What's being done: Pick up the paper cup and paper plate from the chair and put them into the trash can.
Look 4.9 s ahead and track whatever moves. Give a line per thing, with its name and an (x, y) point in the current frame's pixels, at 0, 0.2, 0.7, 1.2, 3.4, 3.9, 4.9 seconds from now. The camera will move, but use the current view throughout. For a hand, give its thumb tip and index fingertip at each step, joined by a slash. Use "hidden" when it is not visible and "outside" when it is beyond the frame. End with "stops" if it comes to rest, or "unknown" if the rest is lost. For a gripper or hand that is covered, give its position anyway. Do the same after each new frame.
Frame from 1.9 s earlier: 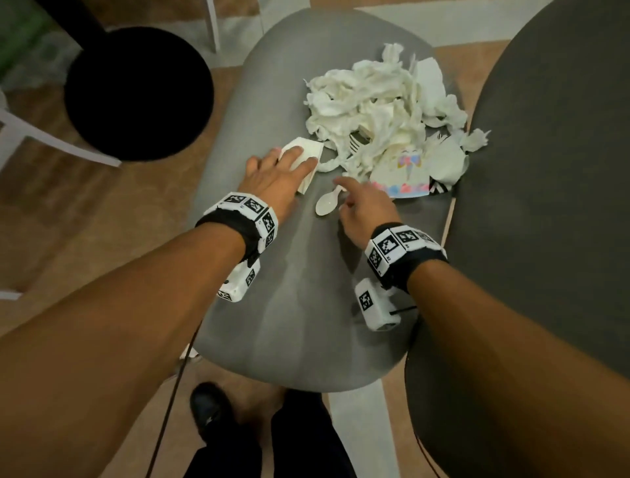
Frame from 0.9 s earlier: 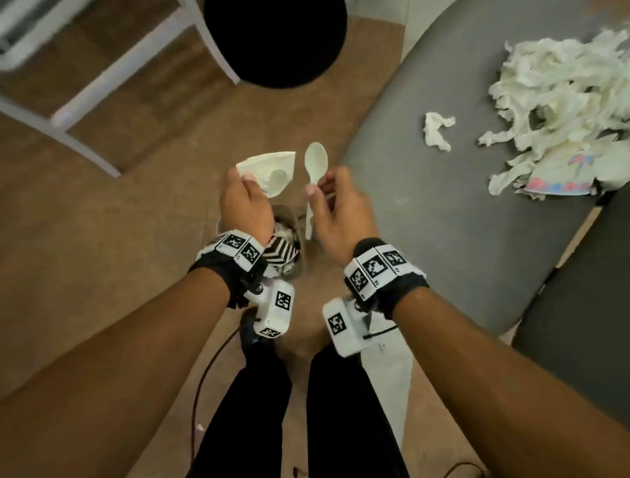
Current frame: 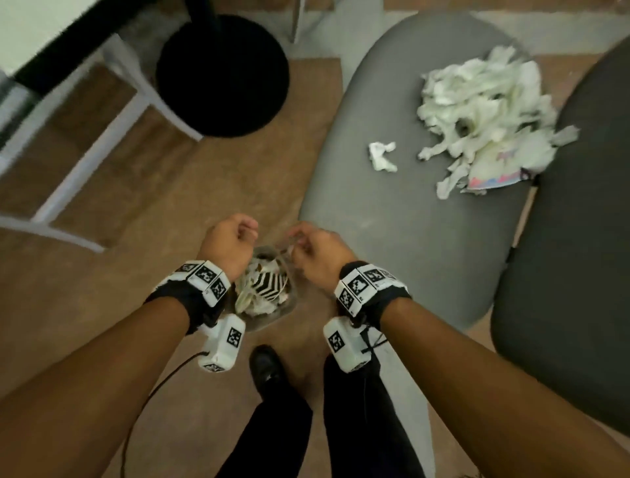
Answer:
bunch of crumpled white tissues: (478, 106) (478, 106) (461, 104) (458, 133) (240, 292) (426, 142) (444, 132)
left hand: (250, 235)/(259, 232) (341, 183)/(352, 181) (453, 116)/(459, 86) (447, 107)/(444, 120) (212, 304)/(218, 295) (343, 195)/(346, 178) (404, 127)/(401, 138)
right hand: (296, 247)/(290, 238) (425, 181)/(423, 165) (477, 127)/(469, 119) (500, 101)/(495, 93) (265, 281)/(259, 275) (377, 182)/(366, 178) (469, 156)/(459, 160)

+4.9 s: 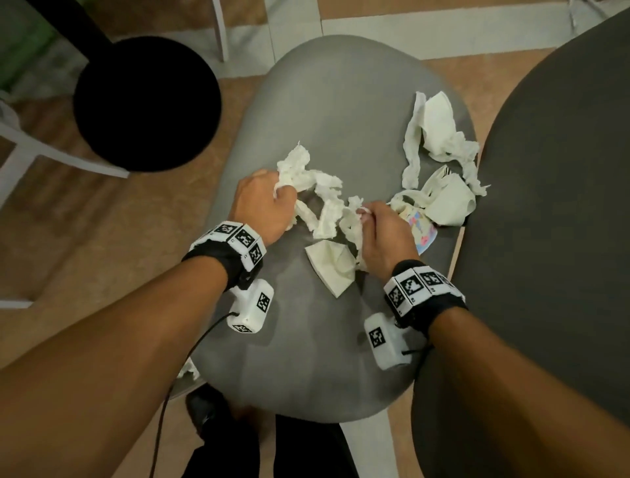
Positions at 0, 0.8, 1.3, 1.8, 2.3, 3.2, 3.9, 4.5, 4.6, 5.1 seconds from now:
bunch of crumpled white tissues: (320, 197) (167, 314) (118, 373) (139, 371) (136, 382) hidden hidden hidden hidden hidden
crushed white paper cup: (332, 266) (332, 266) (332, 266) (332, 266) (332, 266) (281, 230) (185, 290) (155, 349) (157, 346) hidden
crushed white paper cup: (450, 200) (450, 200) (450, 200) (450, 200) (450, 200) (425, 228) (228, 275) (176, 351) (175, 342) hidden
left hand: (283, 188)/(280, 201) (163, 296)/(148, 330) (141, 359)/(143, 361) (136, 372)/(149, 358) (141, 301)/(148, 291) (294, 241)/(263, 184) (198, 283)/(174, 282) (144, 369)/(136, 350) (157, 374)/(150, 348) (106, 370)/(121, 359)
right hand: (367, 213)/(360, 215) (210, 264)/(213, 308) (131, 345)/(139, 351) (152, 345)/(158, 340) (141, 334)/(136, 315) (415, 201)/(433, 184) (199, 252)/(212, 254) (169, 343)/(174, 335) (169, 345)/(178, 325) (129, 356)/(126, 344)

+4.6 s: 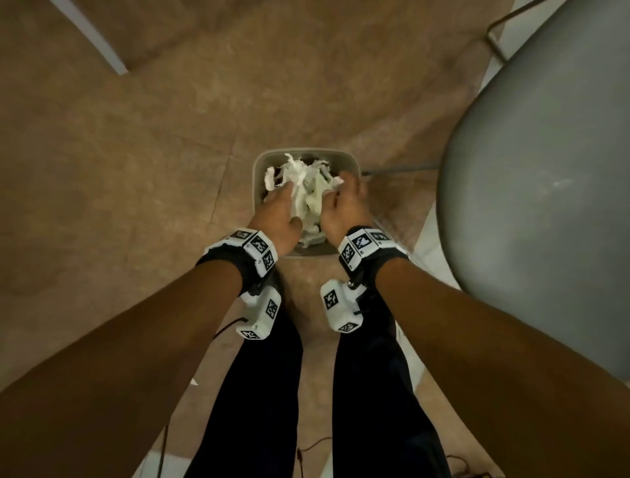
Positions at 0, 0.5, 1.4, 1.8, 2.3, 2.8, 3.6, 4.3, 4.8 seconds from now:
crushed white paper cup: outside outside outside outside outside outside (485, 126) (293, 187) (293, 187)
paper cup with pink and blue print: outside outside outside outside outside outside (348, 219) (301, 230) (301, 230)
zebra-striped paper cup: outside outside outside outside outside outside (444, 202) (348, 195) (325, 193)
left hand: (293, 219)/(289, 186) (280, 178)/(294, 176) outside outside outside outside (370, 234)/(382, 220) (253, 220)/(254, 195) (253, 223)/(253, 204)
right hand: (329, 194)/(338, 178) (338, 173)/(328, 157) outside outside outside outside (489, 159)/(487, 152) (300, 202)/(323, 168) (304, 229)/(305, 205)

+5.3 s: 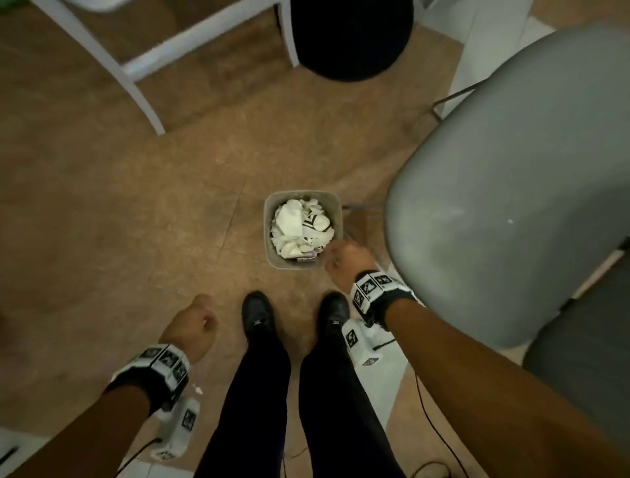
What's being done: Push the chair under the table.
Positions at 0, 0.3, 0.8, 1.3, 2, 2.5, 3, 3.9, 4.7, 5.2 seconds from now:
left hand: (213, 317)/(214, 304) (140, 424)/(147, 407) outside/(16, 469) outside outside outside unknown
right hand: (328, 260)/(325, 253) (439, 386)/(434, 375) outside outside outside outside outside unknown

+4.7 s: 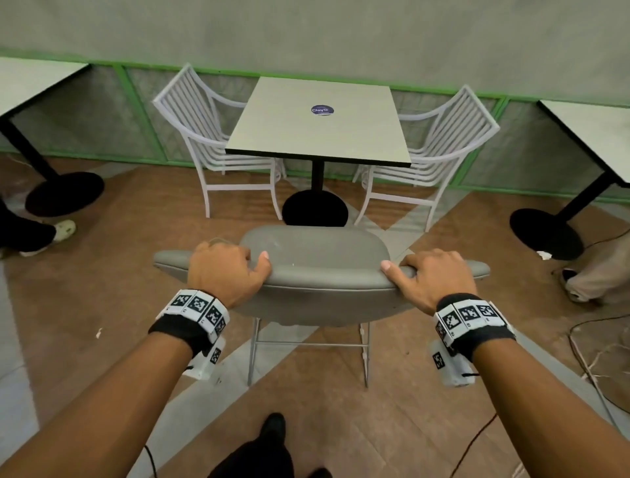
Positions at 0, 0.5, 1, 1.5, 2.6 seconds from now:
gray padded chair: (317, 274) (321, 274) (316, 247) (317, 224) (322, 206)
left hand: (265, 256)/(239, 275) (261, 240)/(243, 255) (265, 186)/(250, 201) (276, 150)/(264, 161) (287, 118)/(278, 130)
right hand: (384, 263)/(406, 276) (386, 246)/(404, 261) (369, 197)/(386, 214) (369, 157)/(382, 171) (370, 122)/(378, 138)

